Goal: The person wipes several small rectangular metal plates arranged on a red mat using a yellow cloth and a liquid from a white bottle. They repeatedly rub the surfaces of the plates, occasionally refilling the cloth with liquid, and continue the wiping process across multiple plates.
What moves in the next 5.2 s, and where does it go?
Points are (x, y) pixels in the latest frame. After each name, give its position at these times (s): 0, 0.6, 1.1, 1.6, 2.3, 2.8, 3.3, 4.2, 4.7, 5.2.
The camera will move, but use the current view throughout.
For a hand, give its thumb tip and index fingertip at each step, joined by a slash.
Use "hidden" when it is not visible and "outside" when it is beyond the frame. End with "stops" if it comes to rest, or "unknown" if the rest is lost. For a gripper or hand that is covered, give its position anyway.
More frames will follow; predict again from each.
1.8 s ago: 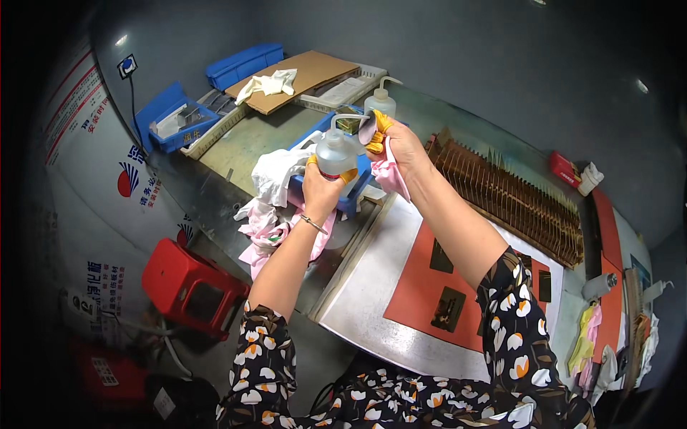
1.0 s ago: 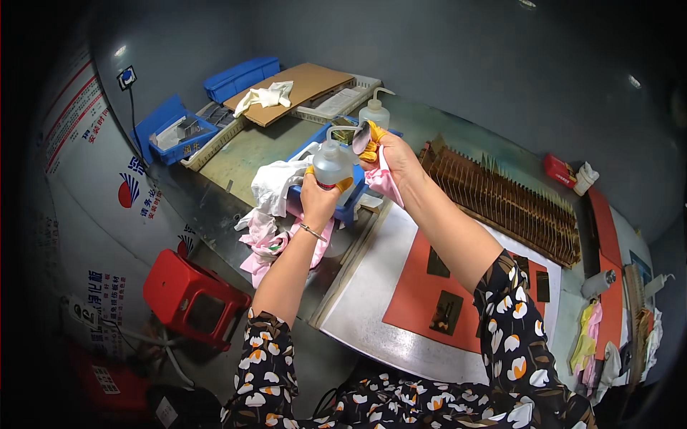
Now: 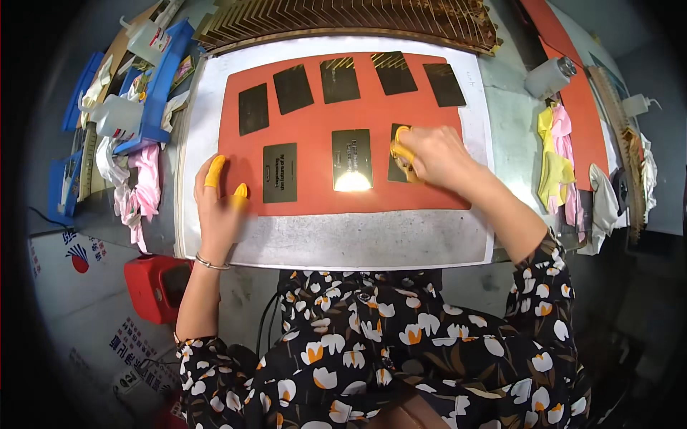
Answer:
pink wiping cloth: (408, 156) (410, 146) (417, 155) (378, 164) (367, 137) (359, 119) (366, 113) (295, 173) (289, 163) (306, 162)
left hand: (241, 188)/(224, 158) (390, 243)/(389, 198) (393, 242)/(390, 197) (352, 238)/(347, 195) (332, 243)/(326, 208) (273, 226)/(264, 196) (277, 226)/(266, 196) (289, 231)/(280, 208) stops
right hand: (412, 152)/(409, 146) (413, 153)/(414, 148) (418, 164)/(416, 159) (381, 168)/(386, 163) (356, 146)/(352, 142) (365, 145)/(363, 140) (373, 134)/(370, 133) (299, 165)/(292, 163) (292, 163)/(289, 161) (312, 172)/(308, 170)

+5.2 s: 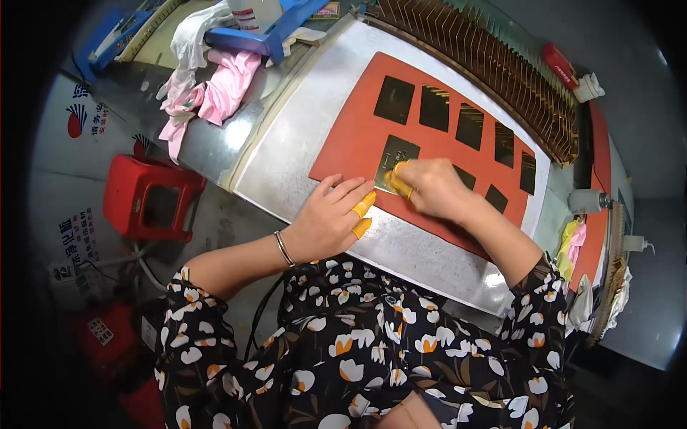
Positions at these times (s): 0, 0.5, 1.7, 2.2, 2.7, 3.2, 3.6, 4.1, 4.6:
pink wiping cloth: (412, 173) (434, 183) (434, 208) (467, 236) (465, 254) (462, 270) (517, 289) (511, 287) (512, 285)
rectangular gold metal plate: (496, 199) (496, 199) (496, 199) (496, 199) (496, 199) (496, 199) (496, 199) (490, 217) (485, 216)
left hand: (362, 222)/(371, 198) (357, 219)/(368, 198) (410, 261)/(427, 229) (415, 260)/(436, 231) (449, 273)/(465, 239) (437, 267)/(461, 241) (457, 230)/(489, 182) (467, 233)/(501, 181) (462, 226)/(493, 190)
right hand: (410, 183)/(408, 180) (387, 201)/(387, 195) (450, 186)/(449, 181) (471, 240)/(475, 239) (482, 204)/(484, 201) (466, 274)/(468, 270) (517, 274)/(515, 271) (513, 273)/(514, 271) (511, 275)/(511, 273)

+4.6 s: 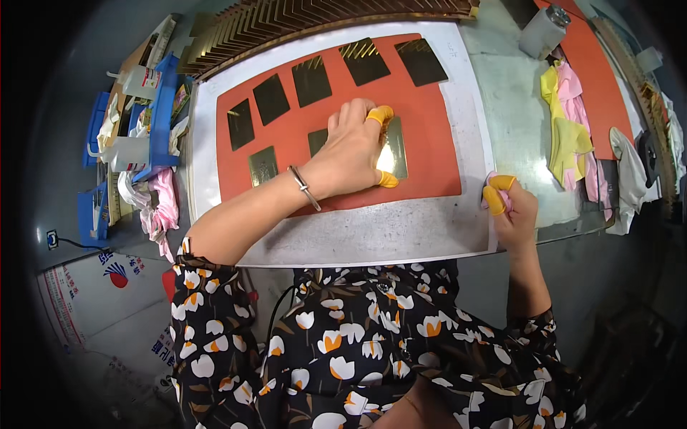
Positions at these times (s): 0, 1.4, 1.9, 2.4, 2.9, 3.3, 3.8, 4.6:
pink wiping cloth: (497, 201) (504, 188) (500, 188) (506, 189) (466, 185) (429, 169) (272, 110) (137, 125)
rectangular gold metal plate: (263, 166) (263, 166) (263, 166) (271, 175) (274, 177) (270, 183) stops
rectangular gold metal plate: (318, 142) (339, 160) (319, 165) (301, 172) stops
rectangular gold metal plate: (392, 148) (378, 143) stops
left hand: (382, 173)/(387, 113) (350, 183)/(334, 128) (324, 192)/(316, 134) (288, 195)/(266, 141) (289, 195)/(269, 145) (297, 205)/(278, 149) (238, 193)/(199, 159) (151, 139)/(138, 145)
right hand: (485, 189)/(487, 185) (495, 175)/(495, 171) (493, 176)/(494, 175) (502, 175)/(501, 172) (468, 150)/(456, 146) (422, 129)/(407, 129) (234, 76)/(243, 91) (114, 112)/(108, 117)

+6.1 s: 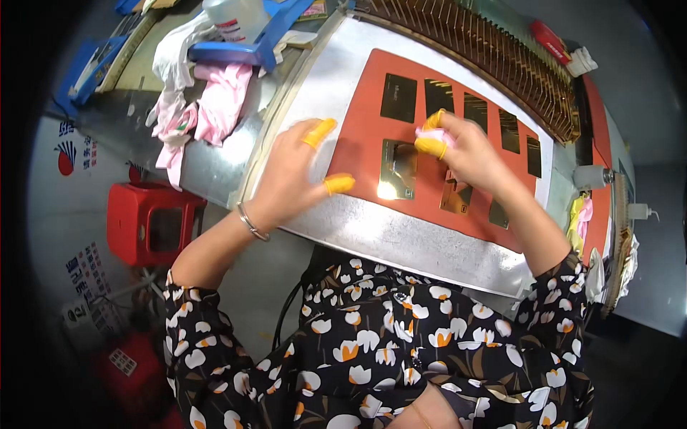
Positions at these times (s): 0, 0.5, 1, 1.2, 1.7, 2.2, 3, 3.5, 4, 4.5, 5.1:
pink wiping cloth: (434, 136) (382, 190) (441, 147) (454, 148) (442, 179) (428, 211) (436, 199) (441, 192) (460, 190) (478, 202) (497, 215)
left hand: (340, 177)/(327, 119) (374, 206)/(348, 147) (377, 209)/(352, 144) (370, 206)/(352, 144) (368, 201)/(355, 145) (354, 198)/(350, 146) (360, 197)/(350, 146) (359, 200)/(353, 146) (357, 199)/(352, 146) stops
right hand: (421, 134)/(424, 133) (389, 176)/(389, 172) (391, 176)/(393, 170) (392, 174)/(392, 169) (413, 191)/(412, 188) (436, 224)/(436, 220) (453, 167)/(453, 164) (452, 193)/(451, 189) (465, 196)/(469, 195) (446, 205)/(446, 201) (493, 223)/(497, 217)

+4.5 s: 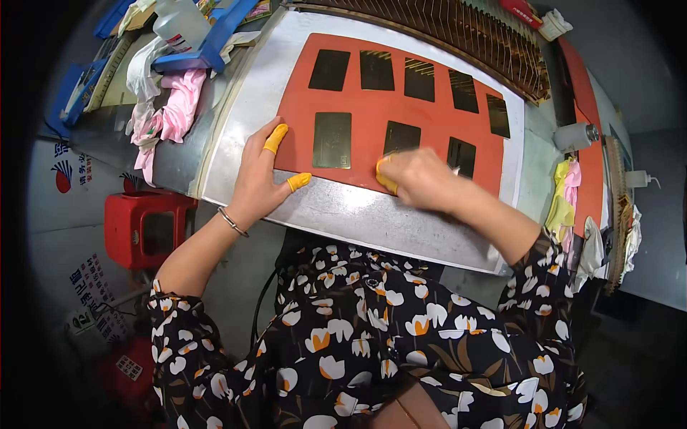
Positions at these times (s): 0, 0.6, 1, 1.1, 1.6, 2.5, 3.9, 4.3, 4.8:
pink wiping cloth: (434, 168) (459, 180) (450, 175) (449, 173) (444, 176) (463, 135) (447, 178) (410, 169) (405, 131)
right hand: (397, 174)/(397, 170) (455, 189)/(460, 183) (450, 178)/(455, 178) (449, 183)/(452, 182) (450, 179)/(453, 178) (463, 146)/(462, 145) (450, 184)/(452, 180) (416, 177)/(418, 175) (407, 145)/(407, 143)

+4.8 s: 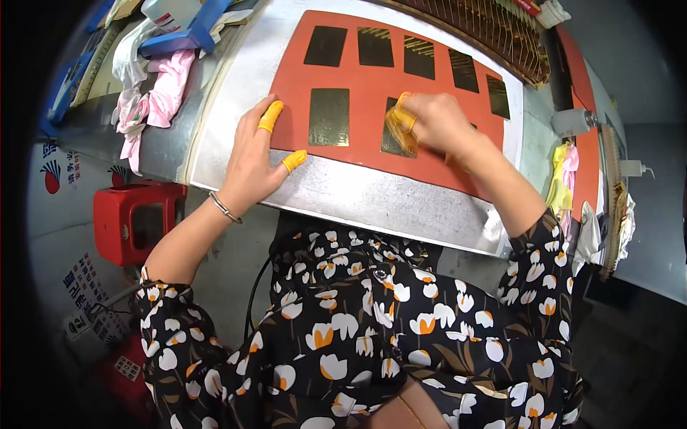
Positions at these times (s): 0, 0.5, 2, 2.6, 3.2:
pink wiping cloth: (404, 109) (396, 96) (359, 119) (395, 98) (517, 188)
right hand: (405, 124)/(406, 121) (397, 110)/(398, 106) (363, 129)/(367, 124) (326, 125)/(327, 120) (516, 176)/(516, 178)

